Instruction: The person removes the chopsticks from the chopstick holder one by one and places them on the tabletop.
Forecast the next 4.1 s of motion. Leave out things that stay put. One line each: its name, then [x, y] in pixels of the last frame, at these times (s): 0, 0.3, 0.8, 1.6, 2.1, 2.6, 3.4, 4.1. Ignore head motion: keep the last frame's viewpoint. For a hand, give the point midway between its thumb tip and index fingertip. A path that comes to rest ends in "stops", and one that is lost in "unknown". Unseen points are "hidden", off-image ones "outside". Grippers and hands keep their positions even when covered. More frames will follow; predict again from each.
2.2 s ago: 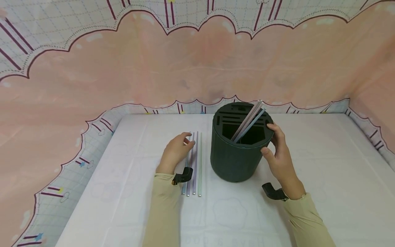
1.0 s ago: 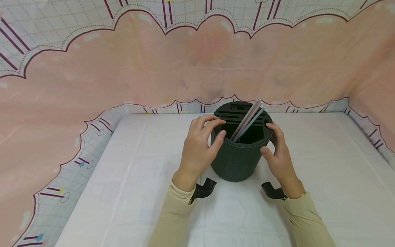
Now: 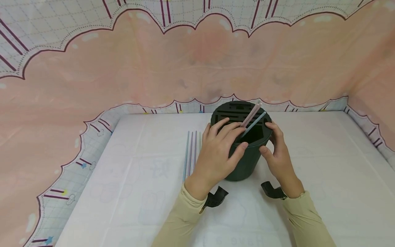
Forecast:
pink chopstick: [249, 117] [249, 127] [235, 119] [225, 132] [190, 126] [169, 123] [166, 121] [182, 138]
left hand: [241, 137] [242, 142] [231, 133] [222, 133] [187, 123] [166, 120] [164, 116] [177, 118]

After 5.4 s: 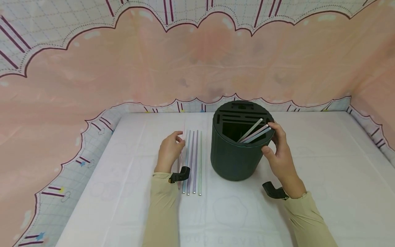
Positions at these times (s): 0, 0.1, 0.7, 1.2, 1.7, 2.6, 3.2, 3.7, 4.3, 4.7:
pink chopstick: [254, 134] [254, 134] [254, 134] [254, 134] [254, 134] [254, 134] [254, 134] [254, 134] [254, 134] [244, 133]
left hand: [179, 136] [179, 138] [180, 142] [179, 144] [184, 133] [201, 122] [219, 127] [234, 134] [241, 138] [238, 138]

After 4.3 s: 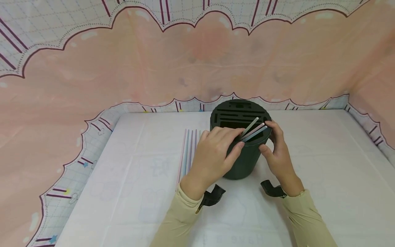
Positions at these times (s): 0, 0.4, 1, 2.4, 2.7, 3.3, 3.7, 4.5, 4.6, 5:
pink chopstick: [252, 132] [242, 132] [239, 126] [156, 125] [159, 126] [173, 131] [172, 135] [173, 144] [173, 145] [173, 149]
pale green chopstick: [249, 128] [245, 132] [241, 129] [248, 131] stops
left hand: [239, 137] [236, 138] [236, 131] [149, 119] [152, 117] [169, 118] [169, 116] [169, 127] stops

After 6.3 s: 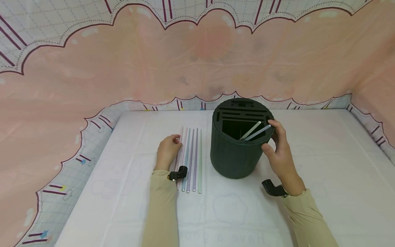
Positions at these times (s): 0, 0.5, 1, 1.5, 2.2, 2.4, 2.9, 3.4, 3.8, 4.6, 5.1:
left hand: [177, 139] [176, 141] [179, 134] [184, 131] [191, 125] [193, 124] [207, 125] [229, 134] [239, 137] stops

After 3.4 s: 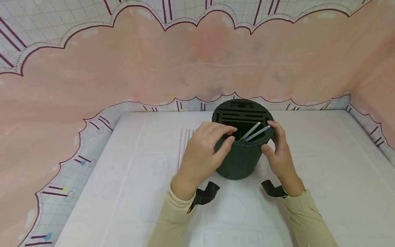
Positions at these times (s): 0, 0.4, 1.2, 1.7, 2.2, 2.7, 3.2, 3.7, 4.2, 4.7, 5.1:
pale green chopstick: [249, 131] [249, 131] [251, 133] [247, 130] [235, 128] [225, 130] [199, 121] [179, 119] [155, 117] [160, 114] [166, 120]
left hand: [229, 134] [239, 137] [239, 140] [238, 138] [236, 136] [227, 133] [202, 121] [182, 117] [155, 113] [159, 111] [162, 114]

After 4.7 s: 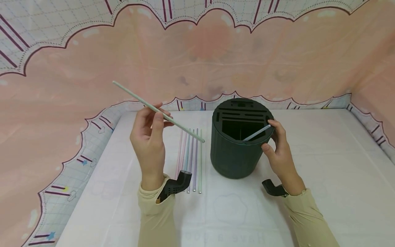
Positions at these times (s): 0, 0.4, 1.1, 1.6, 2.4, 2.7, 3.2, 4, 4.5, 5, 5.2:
pale green chopstick: [159, 112] [165, 118] [168, 136] [171, 149] [173, 156] stops
left hand: [158, 109] [162, 112] [165, 124] [167, 132] [171, 142] [173, 142] [173, 140] [176, 126] [181, 121] [197, 122] [207, 123]

